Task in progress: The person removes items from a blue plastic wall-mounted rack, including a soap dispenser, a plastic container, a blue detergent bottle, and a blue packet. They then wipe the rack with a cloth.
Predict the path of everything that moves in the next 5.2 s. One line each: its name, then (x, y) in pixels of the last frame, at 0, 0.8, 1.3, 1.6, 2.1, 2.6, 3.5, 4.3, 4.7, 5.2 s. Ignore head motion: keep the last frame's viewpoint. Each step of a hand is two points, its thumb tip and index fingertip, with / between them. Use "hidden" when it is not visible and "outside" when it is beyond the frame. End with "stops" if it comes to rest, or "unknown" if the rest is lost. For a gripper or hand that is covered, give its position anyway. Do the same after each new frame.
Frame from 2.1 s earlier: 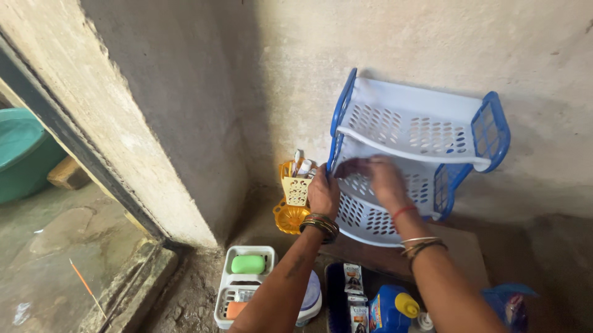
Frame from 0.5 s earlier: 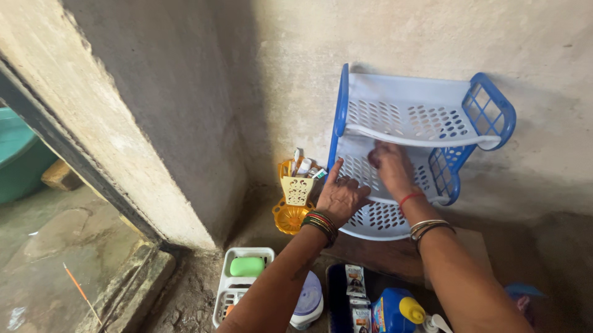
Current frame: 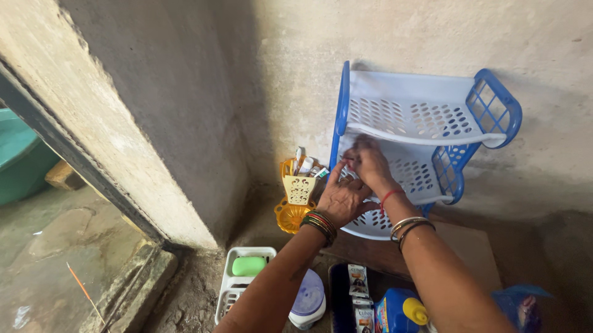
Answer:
blue and white plastic three-tier rack: (415, 151) (420, 153) (415, 156) (413, 156) (420, 157) (419, 152) (405, 161) (415, 158) (414, 161) (416, 156)
brownish patterned cloth: (353, 153) (346, 166) (397, 184) (345, 177) (376, 170) (400, 183) (416, 210) (338, 157) (336, 171) (349, 192)
left hand: (376, 208)/(365, 190) (341, 182)/(330, 159) (341, 182)/(329, 160) (340, 179)/(327, 160) (364, 198)/(362, 168) (373, 199)/(368, 188) (338, 199)/(356, 184) (320, 171)/(332, 169) (318, 172)/(327, 172) (333, 178)/(331, 169)
right hand: (351, 161)/(351, 151) (345, 169)/(338, 162) (408, 194)/(399, 189) (360, 184)/(343, 168) (380, 179)/(370, 170) (403, 185)/(398, 182) (430, 220)/(417, 213) (353, 161)/(348, 147) (339, 169)/(337, 158) (361, 199)/(353, 182)

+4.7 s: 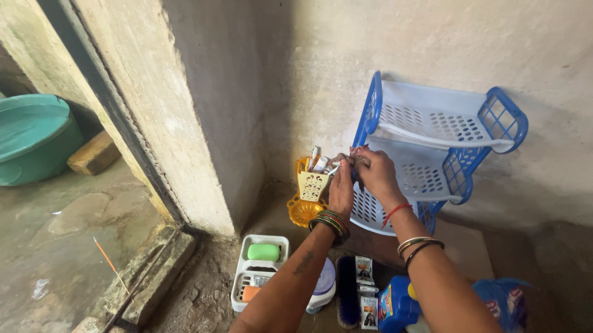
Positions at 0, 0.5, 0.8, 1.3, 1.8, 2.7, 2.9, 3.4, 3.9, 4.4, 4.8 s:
blue and white plastic three-tier rack: (428, 155) (429, 152) (430, 155) (428, 155) (431, 152) (436, 152) (434, 154) (433, 160) (434, 155) (442, 154) (439, 154)
brownish patterned cloth: (356, 163) (368, 181) (377, 190) (391, 195) (374, 162) (371, 160) (376, 168) (422, 157) (395, 225) (392, 220) (390, 216)
left hand: (342, 161)/(347, 164) (353, 168)/(350, 162) (360, 176)/(353, 161) (374, 194)/(381, 178) (376, 188)/(386, 178) (377, 191)/(384, 183) (381, 194)/(381, 184) (386, 192)/(386, 185) (375, 211)/(394, 194) (382, 210)/(384, 199) (386, 198)/(393, 190)
right hand: (358, 162)/(357, 152) (379, 188)/(372, 172) (394, 201)/(389, 179) (406, 194)/(401, 183) (378, 169)/(373, 160) (367, 154)/(360, 149) (378, 169)/(376, 161) (426, 166)/(422, 154) (396, 208)/(393, 203) (373, 214)/(370, 202) (398, 223)/(387, 217)

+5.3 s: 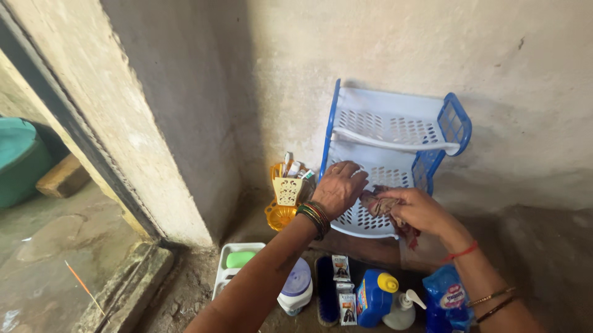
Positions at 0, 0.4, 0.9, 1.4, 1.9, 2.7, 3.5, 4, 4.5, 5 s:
blue and white plastic three-tier rack: (387, 157) (390, 165) (388, 166) (392, 173) (402, 177) (390, 180) (389, 183) (388, 179) (392, 178) (390, 172)
brownish patterned cloth: (385, 207) (414, 151) (409, 138) (406, 160) (342, 109) (321, 135) (413, 153) (317, 137) (331, 151) (342, 141)
left hand: (364, 184)/(364, 175) (369, 144)/(372, 114) (359, 145)/(350, 143) (345, 141)/(332, 102) (334, 167)/(326, 127) (336, 180)/(321, 133) (333, 186)/(321, 139) (329, 154)/(328, 144) (313, 159)/(296, 133) (350, 147)/(350, 135)
right hand: (394, 211)/(375, 200) (427, 160)/(415, 137) (419, 137)/(412, 130) (418, 160)/(409, 147) (346, 121)/(343, 100) (341, 156)/(325, 132) (413, 151)/(406, 140) (342, 161)/(336, 138) (346, 147)/(343, 142) (377, 126)/(379, 116)

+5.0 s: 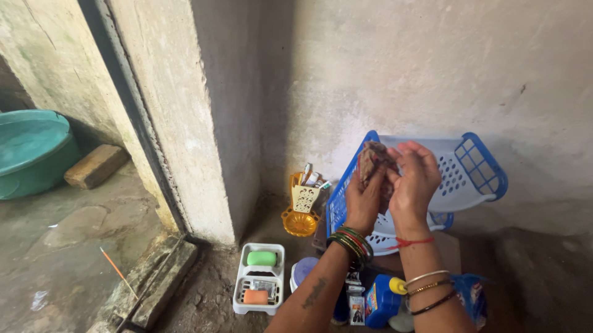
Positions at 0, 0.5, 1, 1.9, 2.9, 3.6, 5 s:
blue and white plastic three-tier rack: (415, 192) (396, 195) (394, 191) (406, 184) (409, 181) (367, 172) (382, 178)
brownish patterned cloth: (374, 165) (364, 172) (370, 161) (362, 151) (369, 141) (379, 147) (374, 151)
left hand: (382, 170)/(381, 160) (350, 171)/(330, 153) (372, 164)/(370, 156) (366, 155)/(363, 150) (379, 141)/(372, 140) (378, 156)/(374, 152) (365, 167)/(374, 143)
right hand: (406, 156)/(408, 148) (382, 156)/(375, 160) (386, 160)/(379, 166) (387, 163)/(378, 167) (392, 165)/(385, 166) (435, 137)/(424, 141) (458, 166)/(450, 168)

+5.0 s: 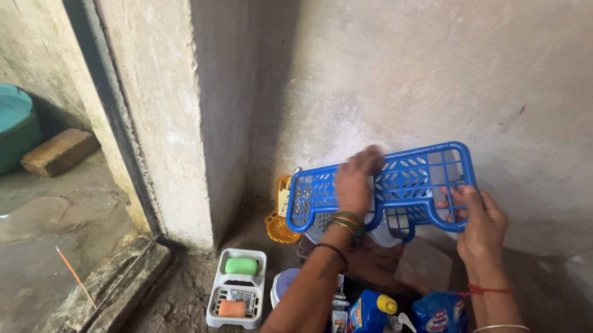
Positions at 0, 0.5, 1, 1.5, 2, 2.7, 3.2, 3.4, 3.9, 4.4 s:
blue and white plastic three-tier rack: (382, 192) (381, 189) (386, 188) (382, 187) (382, 189) (385, 187) (406, 198) (404, 194) (408, 193) (422, 204)
brownish patterned cloth: (374, 163) (375, 171) (342, 166) (331, 169) (302, 180) (361, 179) (360, 180) (380, 182) (387, 158) (360, 173)
left hand: (363, 179)/(375, 154) (397, 208)/(378, 171) (354, 179)/(351, 163) (334, 176)/(333, 157) (313, 184)/(314, 173) (371, 198)/(352, 165) (361, 226)/(350, 188) (333, 210)/(343, 185) (340, 216)/(336, 191) (342, 225)/(328, 203)
right hand: (464, 187)/(455, 189) (430, 185)/(451, 163) (411, 187)/(390, 165) (405, 185)/(392, 160) (406, 201)/(390, 167) (408, 201)/(396, 166) (349, 200)/(344, 179) (385, 186)/(371, 178) (380, 165)/(377, 156) (361, 189)/(355, 172)

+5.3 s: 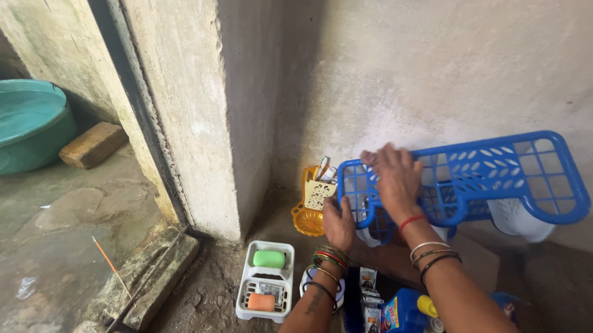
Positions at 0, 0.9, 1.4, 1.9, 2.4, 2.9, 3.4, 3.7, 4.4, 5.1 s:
blue and white plastic three-tier rack: (461, 185) (459, 182) (454, 174) (456, 179) (451, 172) (461, 180) (453, 171) (439, 170) (446, 180) (441, 177)
brownish patterned cloth: (378, 161) (385, 180) (378, 181) (357, 191) (335, 203) (347, 189) (345, 199) (413, 149) (463, 131) (370, 160)
left hand: (344, 197)/(337, 199) (335, 196)/(335, 198) (334, 197)/(334, 200) (334, 199)/(334, 199) (330, 197)/(332, 199) (341, 196)/(340, 201) (336, 192)/(337, 196) (331, 194)/(329, 199) (383, 213)/(383, 176) (366, 204)/(374, 172)
right hand: (378, 178)/(377, 153) (347, 177)/(343, 171) (339, 183)/(338, 178) (339, 185)/(337, 182) (343, 210)/(335, 207) (351, 206)/(343, 194) (354, 219)/(344, 203) (416, 168)/(403, 154) (461, 148)/(452, 134) (382, 178)/(367, 156)

